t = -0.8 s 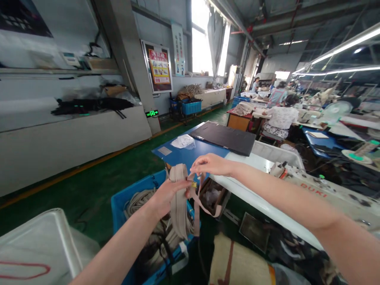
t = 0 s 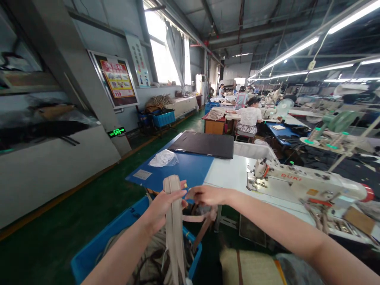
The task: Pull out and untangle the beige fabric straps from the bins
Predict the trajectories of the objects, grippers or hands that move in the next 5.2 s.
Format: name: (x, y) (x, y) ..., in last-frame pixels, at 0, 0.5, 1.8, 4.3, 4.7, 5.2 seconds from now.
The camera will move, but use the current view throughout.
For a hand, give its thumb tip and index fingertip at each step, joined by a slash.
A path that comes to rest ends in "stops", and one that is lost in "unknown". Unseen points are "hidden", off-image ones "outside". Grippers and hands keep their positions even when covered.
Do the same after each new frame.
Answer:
bundle of beige fabric straps: (173, 215) (183, 205) (221, 213) outside outside hidden
pinkish-tan fabric tie strip: (202, 219) (208, 223) (233, 225) hidden hidden hidden
left hand: (188, 191)/(185, 183) (200, 196)/(195, 201) (229, 211)/(226, 208) outside outside unknown
right hand: (196, 201)/(188, 200) (190, 200)/(196, 190) (226, 211)/(226, 208) unknown

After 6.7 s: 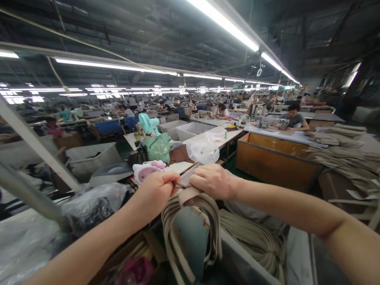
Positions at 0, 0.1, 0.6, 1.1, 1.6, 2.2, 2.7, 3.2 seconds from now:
bundle of beige fabric straps: (187, 207) (191, 197) (223, 200) (245, 196) (246, 185) (240, 177) (242, 171) (252, 167)
pinkish-tan fabric tie strip: (188, 193) (197, 187) (221, 182) (230, 169) (238, 167) (243, 155) (248, 156) (254, 162)
left hand: (171, 188)/(174, 195) (173, 182)/(175, 187) (196, 185)/(194, 188) (227, 176)/(227, 180) (240, 160)/(242, 162) (243, 159)/(242, 164) (241, 158)/(243, 159) unknown
right hand: (191, 186)/(192, 185) (201, 177)/(204, 178) (229, 179)/(228, 190) (229, 174)/(229, 176) (239, 170)/(241, 175) (246, 154)/(243, 162) (244, 165)/(246, 163) (253, 154)/(253, 156)

